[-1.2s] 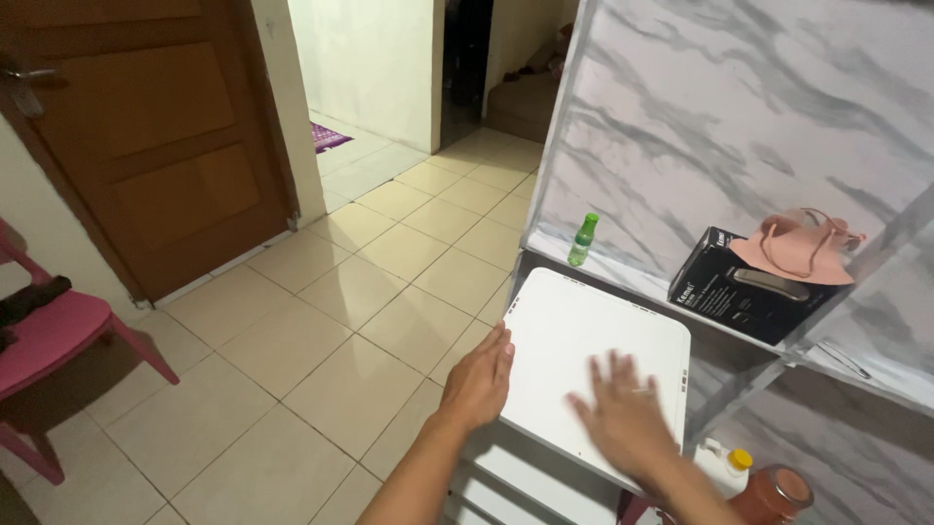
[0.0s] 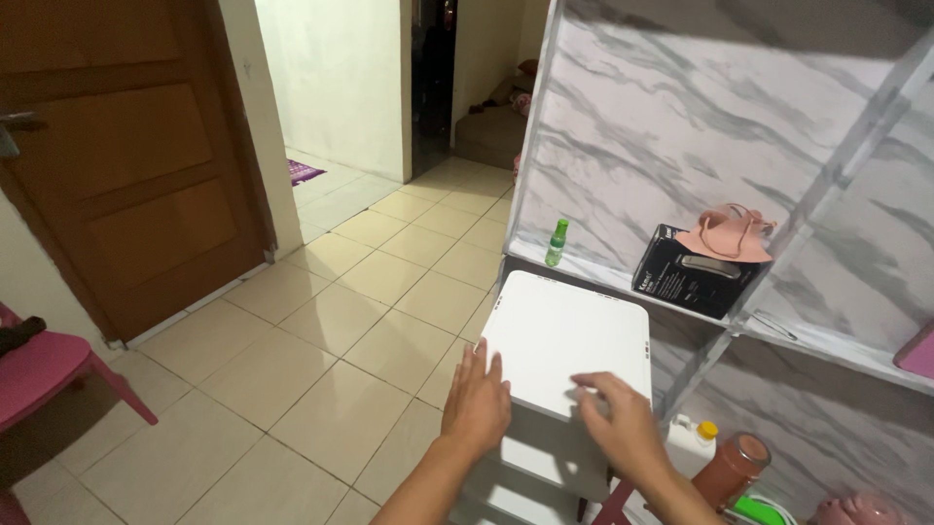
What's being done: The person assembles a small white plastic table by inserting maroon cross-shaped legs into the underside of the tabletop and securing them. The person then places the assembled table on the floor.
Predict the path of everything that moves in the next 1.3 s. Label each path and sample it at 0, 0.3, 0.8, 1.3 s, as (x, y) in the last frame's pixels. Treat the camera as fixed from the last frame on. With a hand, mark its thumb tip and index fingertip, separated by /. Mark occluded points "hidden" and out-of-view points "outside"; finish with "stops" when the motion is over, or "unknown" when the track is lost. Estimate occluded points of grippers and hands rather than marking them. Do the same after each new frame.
left hand: (506, 383)/(493, 354) (497, 346)/(483, 330) (496, 322)/(488, 317) (489, 318)/(487, 319)
right hand: (581, 395)/(574, 383) (601, 385)/(618, 358) (566, 327)/(589, 306) (507, 311)/(521, 284)

